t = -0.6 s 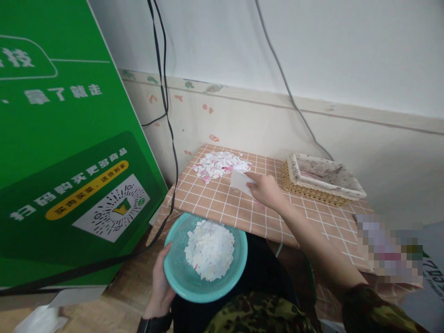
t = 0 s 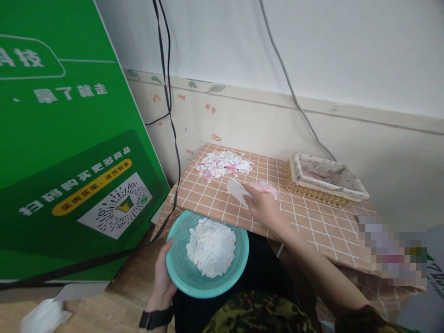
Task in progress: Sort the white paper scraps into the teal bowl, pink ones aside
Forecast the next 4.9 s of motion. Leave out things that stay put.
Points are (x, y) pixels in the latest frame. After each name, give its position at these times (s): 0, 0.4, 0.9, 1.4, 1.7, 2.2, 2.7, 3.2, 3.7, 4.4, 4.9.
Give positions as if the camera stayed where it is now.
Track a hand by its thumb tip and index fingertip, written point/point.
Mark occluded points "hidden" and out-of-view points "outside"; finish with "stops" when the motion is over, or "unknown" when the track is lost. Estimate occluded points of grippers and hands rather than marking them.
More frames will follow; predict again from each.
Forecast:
teal plastic colander bowl: (207, 253) (208, 253) (209, 251) (209, 253) (208, 252) (218, 259) stops
white scraper card: (238, 191) (230, 197) (225, 208) (228, 199) (231, 199) (236, 173) (248, 186) (242, 190) (266, 191) (442, 209) (436, 210)
left hand: (176, 242)/(179, 239) (177, 241)/(181, 236) (177, 242)/(183, 236) (177, 241)/(182, 236) (178, 241)/(184, 234) (189, 247)/(194, 244) (191, 251)/(196, 248) stops
right hand: (249, 197)/(243, 185) (244, 208)/(235, 195) (242, 220)/(230, 207) (244, 211)/(234, 198) (249, 207)/(238, 196) (244, 174)/(241, 173) (257, 181)/(252, 181) (250, 189)/(247, 189) (273, 191)/(271, 190) (436, 218)/(433, 220) (429, 216)/(427, 218)

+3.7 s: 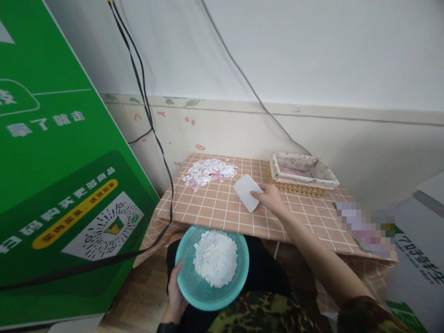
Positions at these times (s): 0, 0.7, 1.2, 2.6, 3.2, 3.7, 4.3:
white scraper card: (248, 192) (393, 187) (387, 188) (221, 179) (210, 173) (209, 174) (208, 177)
right hand: (253, 191)/(252, 191) (390, 195)/(389, 197) (383, 194)/(382, 196) (231, 176)/(230, 177) (220, 171)/(221, 173) stops

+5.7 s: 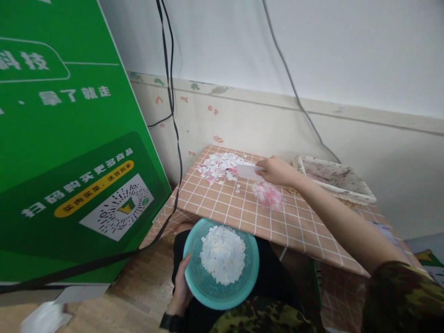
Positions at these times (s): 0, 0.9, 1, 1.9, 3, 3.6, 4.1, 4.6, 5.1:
white scraper card: (249, 172) (239, 176) (239, 174) (238, 174) (244, 178) (247, 190) (235, 193) (239, 193) (238, 198)
small clump of white paper scraps: hidden (233, 185) (233, 185) (232, 183) (233, 191) (233, 191) (227, 197) stops
right hand: (260, 172)/(262, 175) (250, 176)/(251, 178) (251, 174)/(253, 177) (251, 172)/(252, 175) (254, 180)/(256, 182) (257, 198)/(258, 201) (248, 197)/(248, 200) (253, 196)/(255, 200) (254, 200)/(255, 204)

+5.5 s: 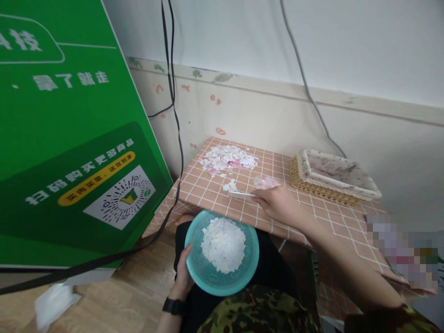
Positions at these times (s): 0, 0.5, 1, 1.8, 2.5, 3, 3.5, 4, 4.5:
white scraper card: (241, 195) (239, 210) (254, 209) (242, 173) (249, 186) (249, 183) (235, 175) (239, 168) (236, 174)
right hand: (257, 197)/(255, 200) (260, 227)/(248, 216) (271, 228)/(261, 216) (251, 176)/(250, 180) (257, 188)/(256, 192) (258, 183)/(256, 185) (244, 177)/(245, 181) (251, 167)/(249, 169) (249, 170)/(247, 173)

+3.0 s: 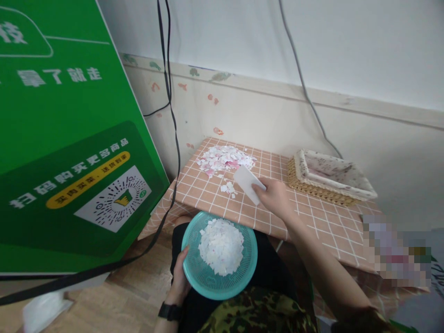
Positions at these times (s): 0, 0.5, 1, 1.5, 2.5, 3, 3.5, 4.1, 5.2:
teal plastic colander bowl: (219, 255) (219, 256) (220, 256) (219, 256) (215, 257) (214, 253) (211, 251) stops
white scraper card: (248, 184) (233, 177) (237, 169) (234, 175) (245, 197) (233, 214) (240, 183) (241, 187) (246, 190)
small clump of white paper scraps: (228, 189) (228, 189) (228, 189) (228, 189) (224, 198) (219, 197) stops
left hand: (191, 249)/(195, 245) (190, 249)/(194, 246) (190, 248)/(195, 245) (189, 248)/(195, 245) (182, 246)/(186, 242) (179, 237)/(185, 233) (177, 235)/(183, 231) (176, 238)/(182, 234) (177, 239)/(182, 235)
right hand: (257, 185)/(254, 186) (242, 179)/(243, 182) (249, 168)/(248, 170) (248, 172)/(246, 174) (259, 206)/(252, 203) (249, 220)/(241, 216) (251, 189)/(252, 192) (256, 187)/(254, 187) (259, 194)/(255, 192)

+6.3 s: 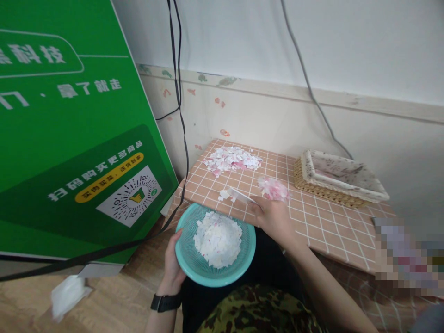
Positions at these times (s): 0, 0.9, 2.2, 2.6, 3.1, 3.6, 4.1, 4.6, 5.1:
white scraper card: (242, 197) (231, 196) (229, 197) (243, 187) (242, 193) (244, 191) (247, 188) (246, 188) (245, 185)
small clump of white paper scraps: (225, 194) (219, 200) (216, 204) hidden hidden hidden hidden hidden hidden
right hand: (254, 204)/(249, 203) (242, 203)/(238, 199) (242, 204)/(237, 201) (255, 191)/(252, 190) (254, 193)/(251, 195) (253, 192)/(251, 192) (258, 190)/(254, 186) (257, 189)/(255, 191) (257, 190)/(254, 190)

